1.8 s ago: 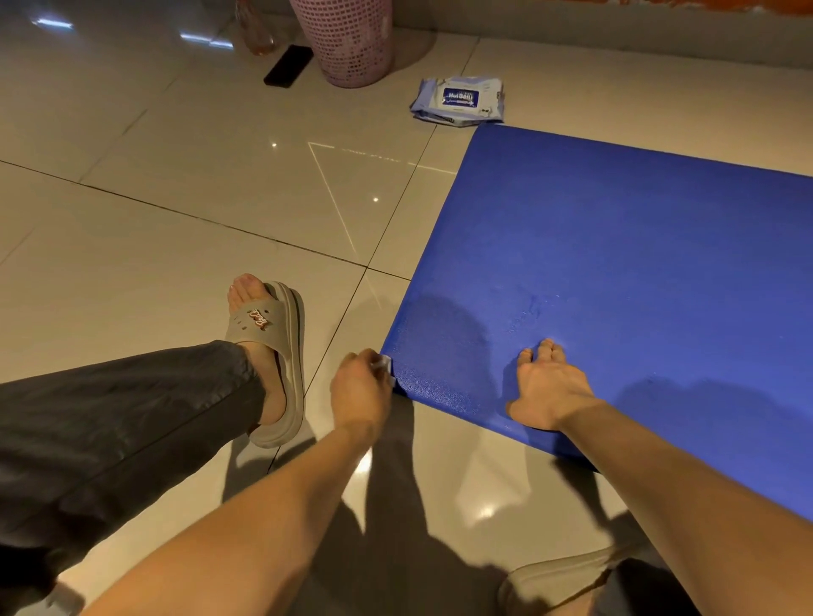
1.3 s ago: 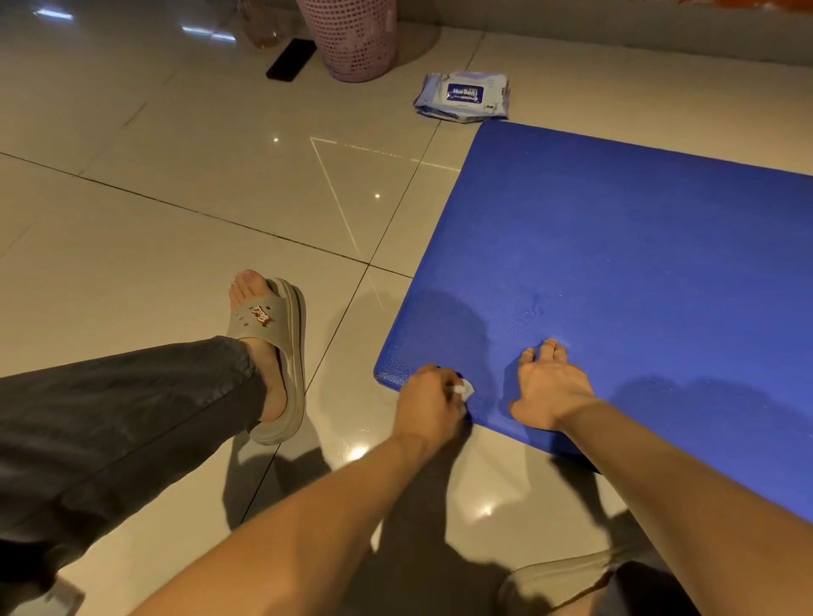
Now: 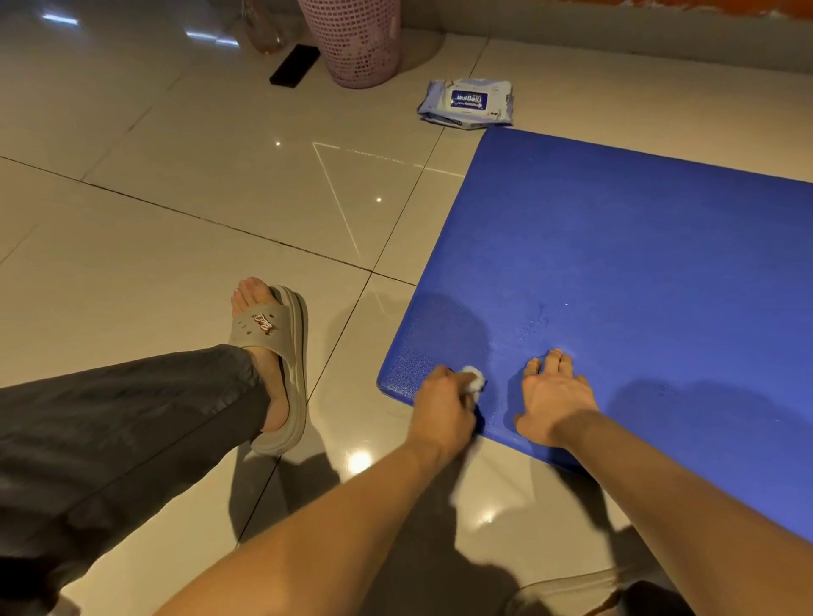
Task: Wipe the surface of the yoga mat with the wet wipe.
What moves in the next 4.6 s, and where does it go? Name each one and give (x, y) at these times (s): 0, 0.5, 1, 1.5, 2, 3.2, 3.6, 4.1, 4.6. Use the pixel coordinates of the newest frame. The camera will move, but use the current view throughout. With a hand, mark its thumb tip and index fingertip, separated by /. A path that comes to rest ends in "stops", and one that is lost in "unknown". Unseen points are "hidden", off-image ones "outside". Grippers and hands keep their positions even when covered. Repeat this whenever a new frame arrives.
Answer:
white wet wipe: (473, 380) (406, 342) (442, 342) (475, 347) (422, 326) (425, 310) (499, 331) (474, 314) (437, 294)
left hand: (466, 391)/(474, 389) (399, 356)/(409, 353) (426, 369)/(440, 351) (484, 380)/(486, 383) (453, 359)/(446, 330) (447, 333)/(419, 300) (506, 363)/(503, 322) (497, 356)/(487, 314) (461, 317)/(433, 282)
right hand: (518, 410)/(540, 355) (515, 409)/(541, 359) (514, 410)/(541, 361) (518, 412)/(540, 366) (516, 411)/(542, 361) (514, 411)/(541, 353) (546, 358)/(569, 333) (527, 367)/(568, 305) (541, 384)/(565, 304)

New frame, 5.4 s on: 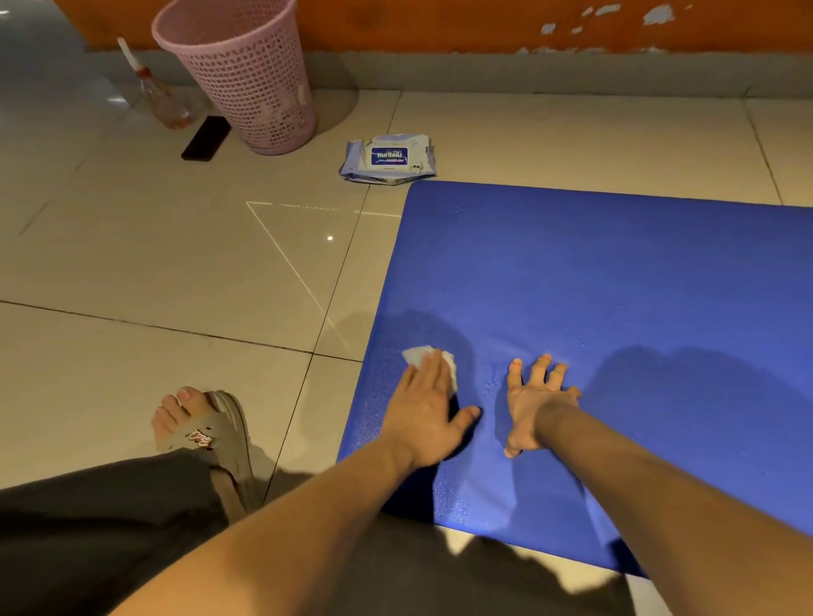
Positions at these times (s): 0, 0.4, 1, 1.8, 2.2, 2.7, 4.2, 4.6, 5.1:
white wet wipe: (431, 365) (397, 335) (389, 316) (411, 309) (473, 326) (414, 304) (460, 308) (492, 318) (569, 341)
left hand: (477, 407)/(445, 356) (429, 363)/(390, 324) (427, 340)/(386, 318) (441, 337)/(400, 298) (499, 372)/(479, 323) (437, 328)/(402, 290) (416, 409)/(392, 320) (415, 414)/(396, 329) (416, 414)/(393, 327)
right hand: (509, 453)/(519, 359) (510, 450)/(519, 358) (509, 453)/(518, 357) (509, 454)/(518, 357) (510, 455)/(518, 357) (509, 452)/(518, 355) (446, 342)/(451, 314) (446, 340)/(471, 324) (505, 360)/(545, 342)

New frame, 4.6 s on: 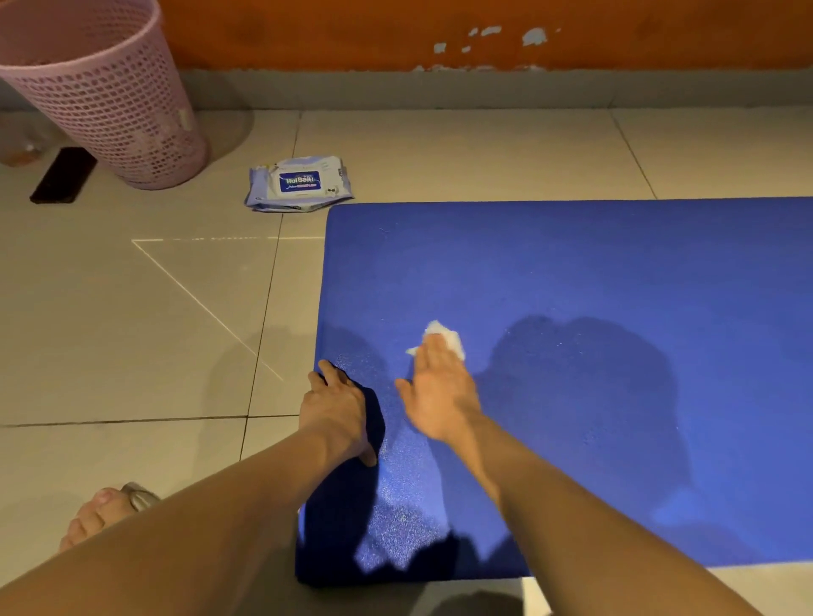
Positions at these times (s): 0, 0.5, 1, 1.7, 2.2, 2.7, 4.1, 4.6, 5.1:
white wet wipe: (440, 342) (517, 353) (479, 360) (436, 374) (518, 388) (512, 403) (465, 445) (491, 438) (546, 435)
right hand: (398, 375)/(419, 351) (462, 386)/(493, 356) (438, 409)/(464, 385) (395, 420)/(419, 394) (462, 409)/(503, 395) (495, 442)/(504, 420) (481, 452)/(481, 440) (453, 496)/(470, 445) (514, 479)/(531, 449)

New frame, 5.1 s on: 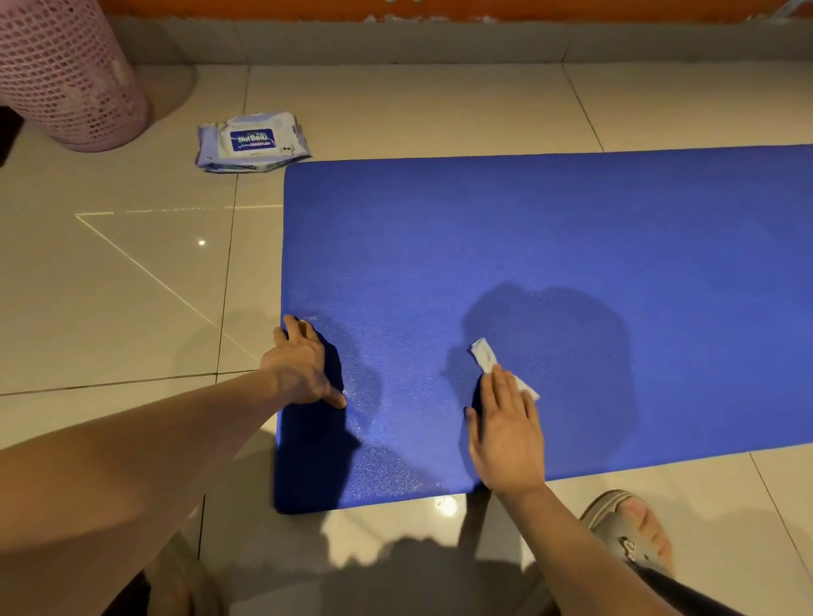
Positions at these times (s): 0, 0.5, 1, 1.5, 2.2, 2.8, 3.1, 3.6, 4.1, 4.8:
white wet wipe: (500, 370) (395, 396) (484, 402) (473, 414) (450, 420) (408, 423) (495, 428) (488, 436) (405, 453) (380, 480)
left hand: (350, 403)/(301, 320) (341, 401)/(314, 333) (338, 494)/(325, 374) (339, 492)/(324, 372) (340, 493)/(321, 375) (340, 492)/(318, 380) (339, 494)/(322, 388) (335, 491)/(322, 400) stops
right hand: (472, 409)/(489, 384) (386, 454)/(384, 412) (448, 458)/(464, 432) (466, 470)/(470, 437) (449, 479)/(445, 430) (423, 481)/(395, 425) (459, 477)/(479, 459) (499, 497)/(492, 477) (398, 487)/(392, 468) (375, 507)/(375, 488)

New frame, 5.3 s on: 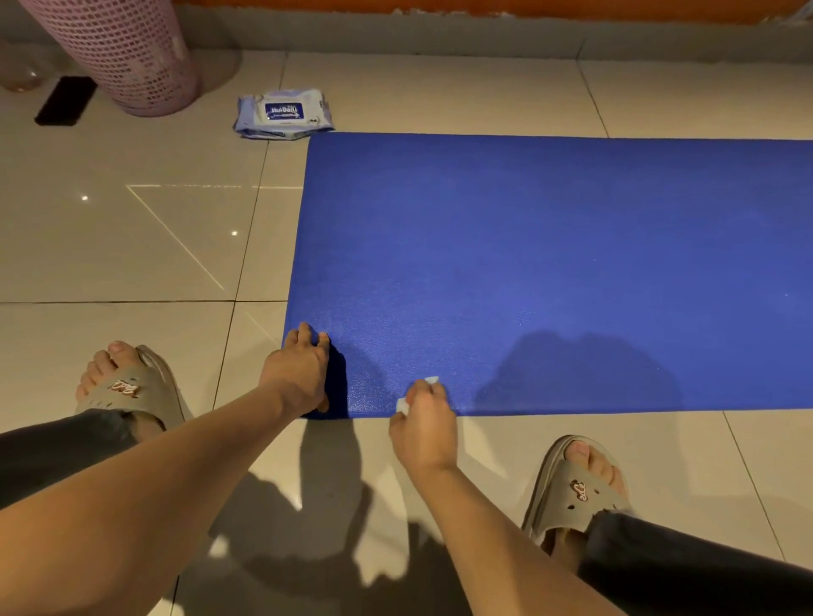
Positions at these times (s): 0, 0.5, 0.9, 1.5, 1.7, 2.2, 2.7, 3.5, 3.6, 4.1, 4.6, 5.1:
white wet wipe: (417, 392) (491, 391) (464, 390) (507, 390) (496, 399) (493, 393) (558, 395) (522, 388) (529, 384) (504, 385) (558, 377) (516, 375)
left hand: (325, 405)/(322, 329) (320, 398)/(320, 333) (418, 419)/(408, 352) (434, 416)/(415, 375) (427, 404)/(421, 381) (467, 404)/(429, 353) (481, 392)/(430, 348) (475, 395)/(431, 352) (473, 396)/(430, 351) (473, 394)/(430, 350) (473, 393)/(431, 350) (500, 397)/(478, 348)
right hand: (405, 409)/(410, 394) (490, 408)/(488, 399) (464, 402)/(462, 383) (497, 395)/(498, 391) (485, 405)/(494, 421) (486, 396)/(487, 396) (548, 405)/(542, 408) (515, 386)/(513, 385) (525, 388)/(521, 383) (511, 378)/(505, 384) (566, 366)/(560, 365) (616, 339)/(623, 321)

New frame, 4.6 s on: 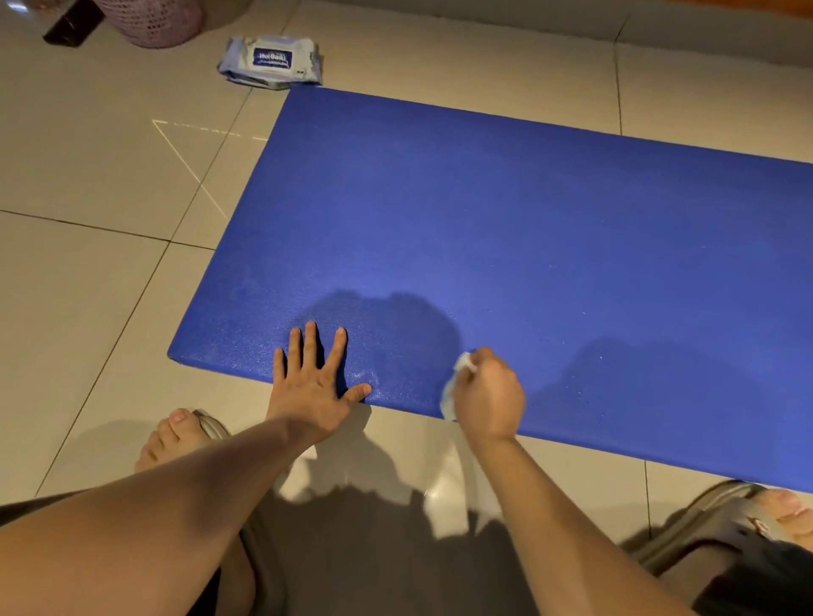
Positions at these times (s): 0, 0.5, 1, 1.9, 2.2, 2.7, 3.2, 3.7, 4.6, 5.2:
white wet wipe: (457, 382) (412, 370) (409, 321) (478, 332) (435, 304) (502, 319) (418, 281) (397, 247) (492, 251) (467, 234)
left hand: (368, 379)/(339, 327) (387, 388)/(379, 334) (449, 376)/(408, 328) (508, 402)/(490, 342) (458, 368)/(433, 315) (516, 384)/(504, 330) (478, 322)/(428, 281) (452, 291)/(404, 247) (533, 306)/(501, 252) (511, 290)/(476, 237)
right hand: (473, 373)/(471, 370) (537, 356)/(555, 338) (541, 419)/(579, 342) (541, 418)/(583, 351) (535, 365)/(571, 311) (564, 378)/(555, 292) (574, 379)/(567, 281) stops

